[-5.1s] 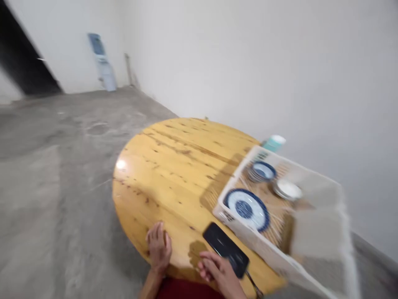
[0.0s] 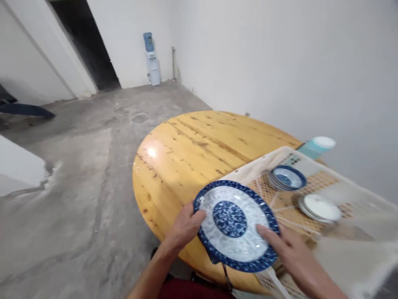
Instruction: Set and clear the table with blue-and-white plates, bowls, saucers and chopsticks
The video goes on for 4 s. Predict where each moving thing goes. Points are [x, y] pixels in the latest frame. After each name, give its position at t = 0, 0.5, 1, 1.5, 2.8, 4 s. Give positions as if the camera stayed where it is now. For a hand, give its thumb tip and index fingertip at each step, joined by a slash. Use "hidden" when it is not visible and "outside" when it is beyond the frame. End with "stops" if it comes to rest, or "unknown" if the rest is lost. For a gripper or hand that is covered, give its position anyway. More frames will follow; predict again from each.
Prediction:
blue-and-white plate: [233, 223] [139, 245] [101, 233] [115, 186] [135, 148] [176, 142]
left hand: [206, 214]/[212, 207] [119, 237]/[129, 230] [83, 231]/[91, 230] [103, 181]/[108, 182] [133, 137]/[139, 141] [179, 130]/[182, 134]
right hand: [258, 227]/[255, 225] [152, 245]/[157, 238] [117, 234]/[116, 229] [127, 185]/[128, 182] [136, 156]/[139, 156] [172, 146]/[174, 149]

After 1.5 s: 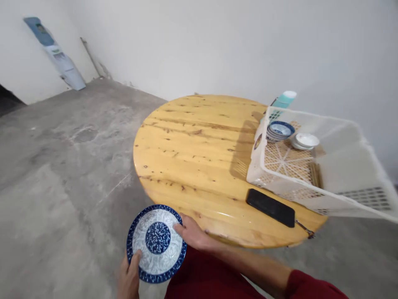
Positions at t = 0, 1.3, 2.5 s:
blue-and-white plate: [157, 241] [139, 173] [176, 141]
left hand: [140, 249]/[141, 244] [131, 162]/[138, 163] [175, 130]/[178, 132]
right hand: [175, 227]/[170, 222] [150, 183]/[151, 181] [179, 150]/[180, 152]

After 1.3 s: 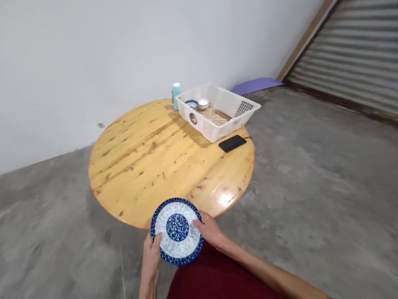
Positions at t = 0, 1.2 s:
blue-and-white plate: [177, 229] [159, 170]
left hand: [164, 231]/[163, 224] [148, 163]/[150, 163]
right hand: [195, 221]/[191, 219] [170, 173]/[170, 174]

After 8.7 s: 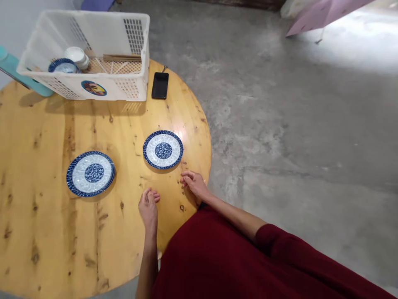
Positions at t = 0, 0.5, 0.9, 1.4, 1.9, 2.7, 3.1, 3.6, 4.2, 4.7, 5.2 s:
left hand: [150, 192]/[151, 189] [159, 162]/[160, 169] [160, 164]/[162, 169] [160, 163]/[162, 169] [152, 199]/[156, 199] [135, 224]/[139, 222] [136, 231]/[140, 227] [176, 242]/[176, 238] [183, 271]/[182, 262] outside outside
right hand: [184, 177]/[181, 176] [174, 158]/[176, 161] [176, 159]/[178, 161] [175, 158]/[179, 162] [182, 170]/[182, 171] [179, 192]/[181, 191] [180, 209]/[180, 206] [217, 216]/[214, 213] [213, 236]/[209, 235] [171, 288]/[166, 288] [162, 292]/[159, 287]

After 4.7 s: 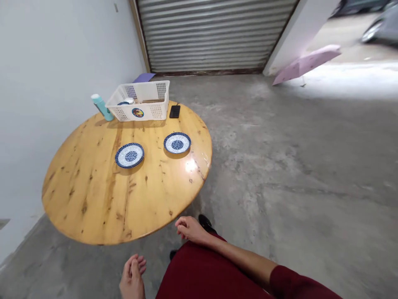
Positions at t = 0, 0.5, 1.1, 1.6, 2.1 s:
left hand: [136, 257]/[138, 257] [134, 245]/[138, 245] [114, 223]/[118, 227] [117, 200]/[121, 204] [106, 189]/[111, 191]
right hand: [180, 228]/[176, 228] [173, 236]/[171, 235] [146, 207]/[142, 206] [146, 203]/[146, 202] [145, 194]/[144, 193]

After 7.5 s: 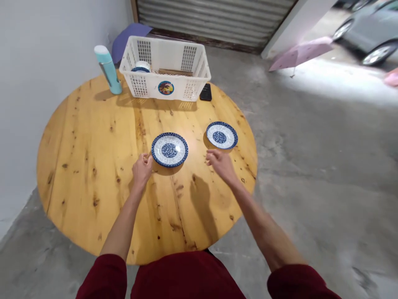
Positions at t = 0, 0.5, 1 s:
blue-and-white plate: [170, 149] [173, 143] [190, 156]
left hand: [152, 157]/[150, 156] [156, 145]/[153, 141] [172, 162]/[165, 150]
right hand: [211, 152]/[207, 151] [187, 148]/[187, 149] [210, 167]/[209, 168]

